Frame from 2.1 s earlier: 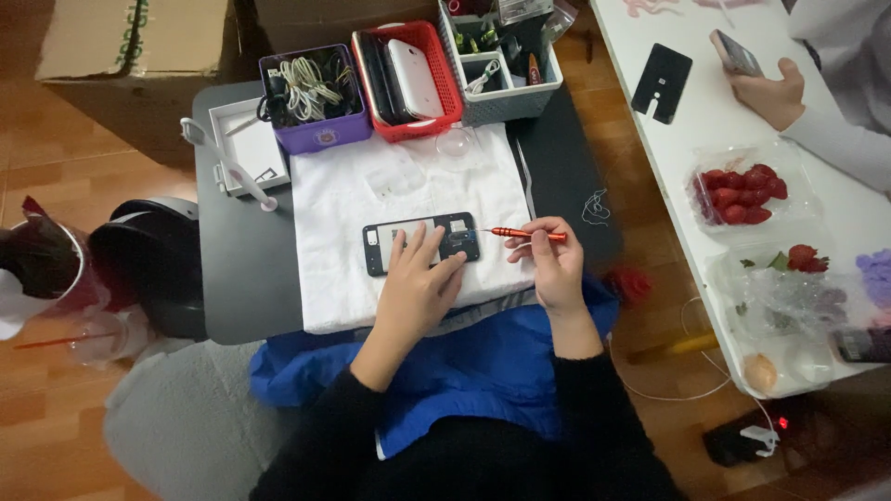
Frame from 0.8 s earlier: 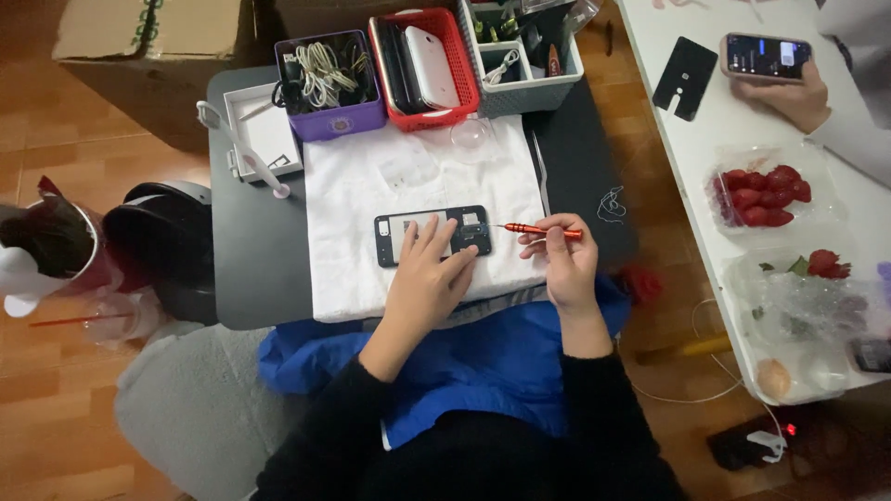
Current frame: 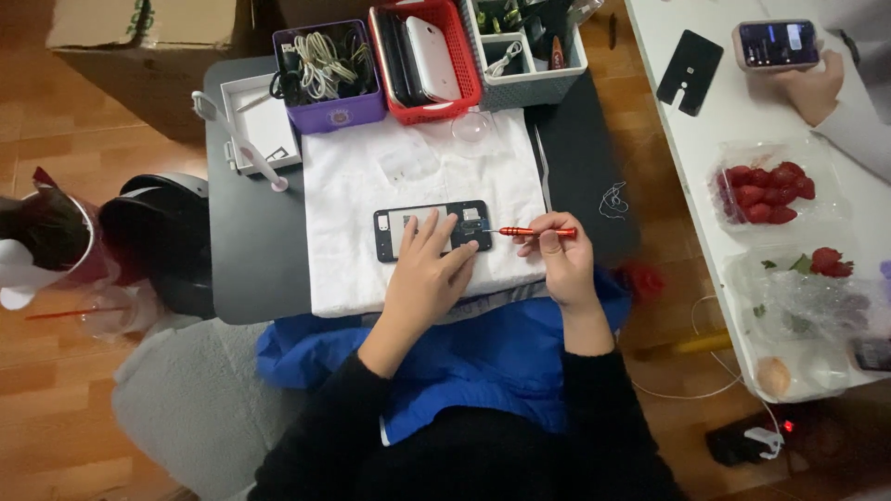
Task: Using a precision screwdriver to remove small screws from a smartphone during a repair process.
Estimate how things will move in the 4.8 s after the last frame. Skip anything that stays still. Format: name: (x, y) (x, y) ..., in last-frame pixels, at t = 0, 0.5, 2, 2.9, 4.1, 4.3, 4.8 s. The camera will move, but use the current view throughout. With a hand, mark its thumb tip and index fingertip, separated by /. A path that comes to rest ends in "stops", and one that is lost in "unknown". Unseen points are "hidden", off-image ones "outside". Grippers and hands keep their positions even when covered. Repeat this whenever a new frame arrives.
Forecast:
red precision screwdriver: (533, 232) (531, 232) (506, 213) (484, 211) (492, 204) (488, 212) (485, 210)
right hand: (547, 228)/(534, 230) (541, 229)/(531, 231) (482, 216)/(490, 212) (486, 196)/(481, 163) (482, 201)/(475, 168) (468, 207)/(476, 177) (473, 205)/(472, 172)

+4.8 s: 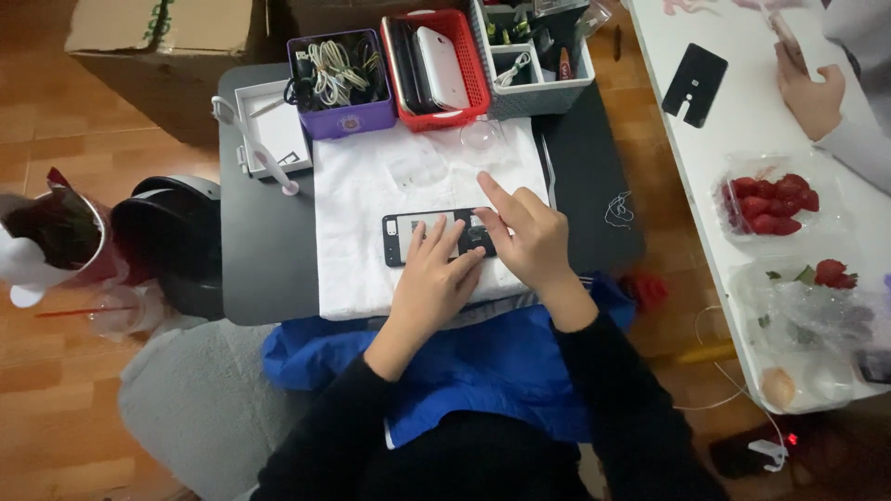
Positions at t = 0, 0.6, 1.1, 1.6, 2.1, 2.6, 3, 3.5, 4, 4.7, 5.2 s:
red precision screwdriver: (494, 214) (504, 212) (503, 209) (508, 207) (508, 212) (508, 210) (507, 209) (538, 211) stops
right hand: (482, 209)/(483, 177) (492, 206)/(476, 176) (484, 209)/(487, 176) (503, 208)/(491, 173) (506, 212)/(498, 166) (500, 211)/(503, 170) (495, 213)/(503, 173) (537, 200)/(566, 172) stops

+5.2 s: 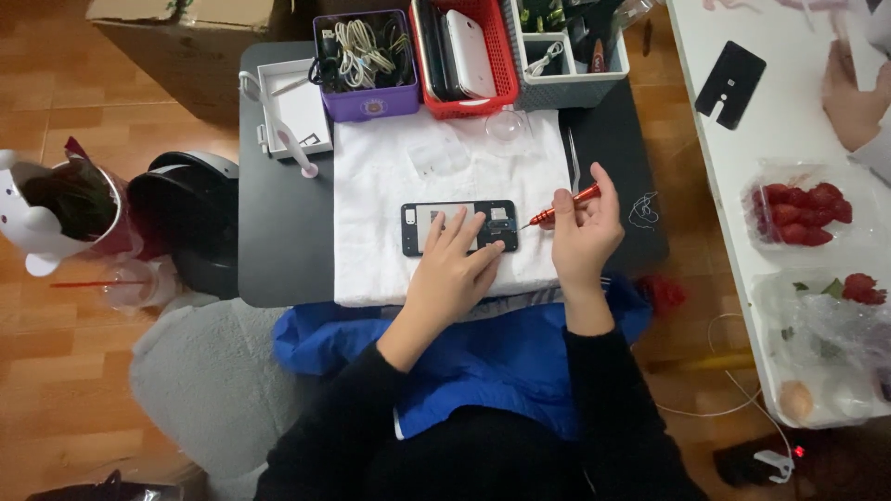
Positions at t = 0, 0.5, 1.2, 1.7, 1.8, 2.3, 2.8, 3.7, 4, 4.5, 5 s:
red precision screwdriver: (562, 206) (559, 211) (530, 200) (539, 195) (535, 202) (542, 214) (542, 211) (531, 217) (526, 220) hidden hidden
right hand: (564, 191)/(596, 168) (558, 199)/(591, 176) (526, 200)/(524, 164) (536, 196)/(538, 157) (528, 198)/(532, 168) (526, 202)/(534, 177) (523, 205)/(540, 179) (538, 207)/(530, 170) (519, 209)/(522, 187) (525, 207)/(528, 184) (530, 214)/(530, 181)

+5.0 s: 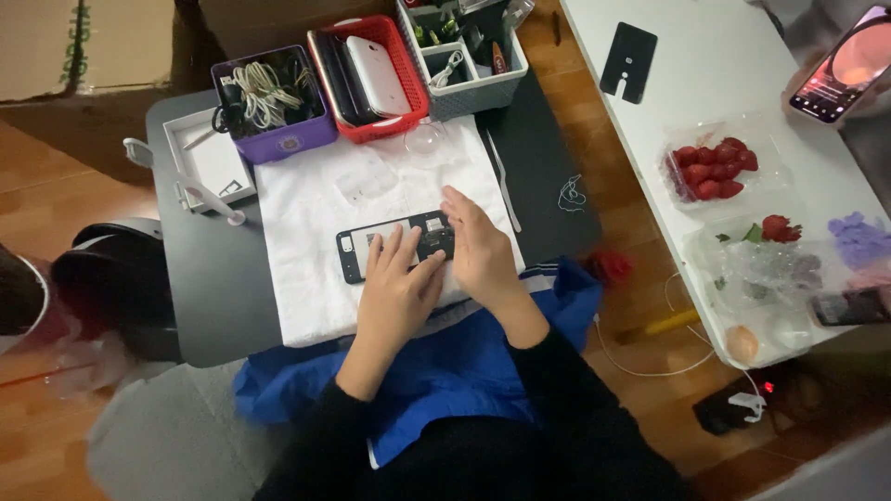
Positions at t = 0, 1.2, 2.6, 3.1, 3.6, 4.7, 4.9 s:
red precision screwdriver: hidden (463, 230) (378, 163) (376, 166) (374, 170) (383, 161) (383, 162)
opened black smartphone: (395, 246) (397, 245) (366, 237) stops
left hand: (440, 270)/(443, 255) (440, 271)/(444, 254) (375, 265)/(366, 238) stops
right hand: (455, 221)/(448, 190) (446, 223)/(461, 202) (358, 166)/(371, 167) (357, 170)/(367, 168) (352, 178)/(361, 175) (360, 163)/(378, 158) (360, 164)/(378, 158)

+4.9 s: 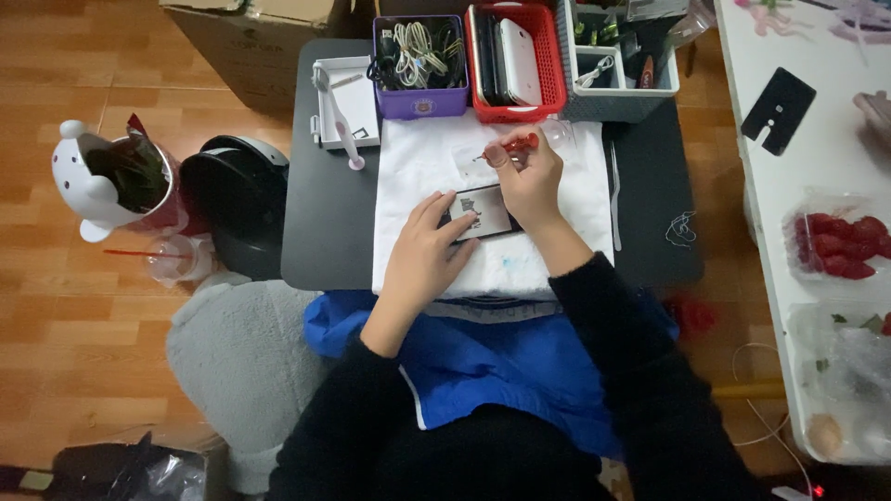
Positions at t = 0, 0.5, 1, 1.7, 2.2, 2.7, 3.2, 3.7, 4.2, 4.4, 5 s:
red precision screwdriver: (512, 146) (511, 145) (525, 142) (556, 165) (554, 165) (554, 166) (560, 165) (554, 165) (537, 165) (523, 178) hidden
left hand: (472, 242)/(473, 216) (474, 241)/(474, 214) (473, 242)/(473, 216) (475, 241)/(474, 215) (472, 242)/(473, 215) (503, 240)/(503, 203) (513, 235)/(509, 198) (504, 229)/(501, 198) stops
right hand: (492, 142)/(508, 142) (494, 139)/(506, 141) (507, 132)/(521, 133) (542, 152)/(551, 165) (541, 150)/(551, 163) (540, 150)/(550, 164) (548, 152)/(556, 166) (537, 158)/(548, 169) (510, 172)/(550, 127) (504, 175)/(508, 139) (510, 164)/(502, 129)

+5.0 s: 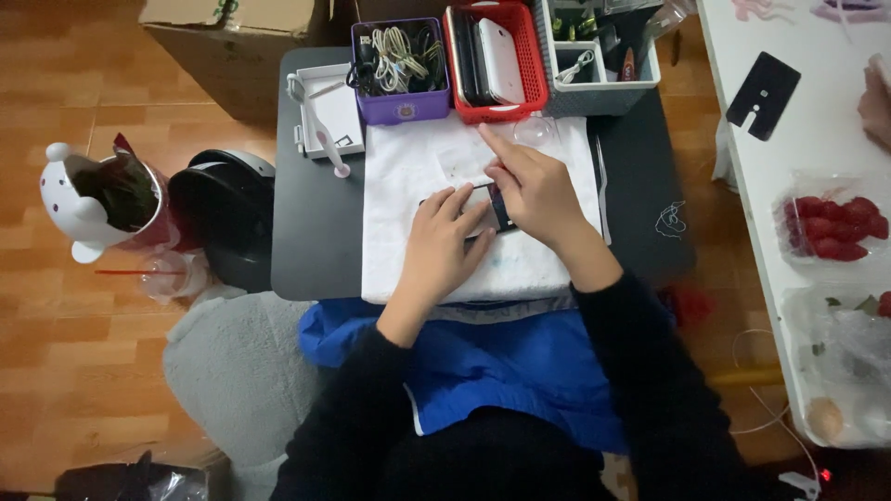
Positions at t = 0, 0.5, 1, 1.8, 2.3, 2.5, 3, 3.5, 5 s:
red precision screwdriver: hidden hidden hidden (510, 163) (513, 155) (503, 143) (478, 162) (480, 162) (555, 202)
right hand: (490, 165)/(480, 131) (487, 165)/(487, 128) (487, 164)/(485, 140) (487, 175)/(506, 122) (503, 161)/(505, 114) (490, 140)/(518, 102) (468, 161)/(482, 149) (472, 158)/(485, 150) (548, 195)/(573, 174)

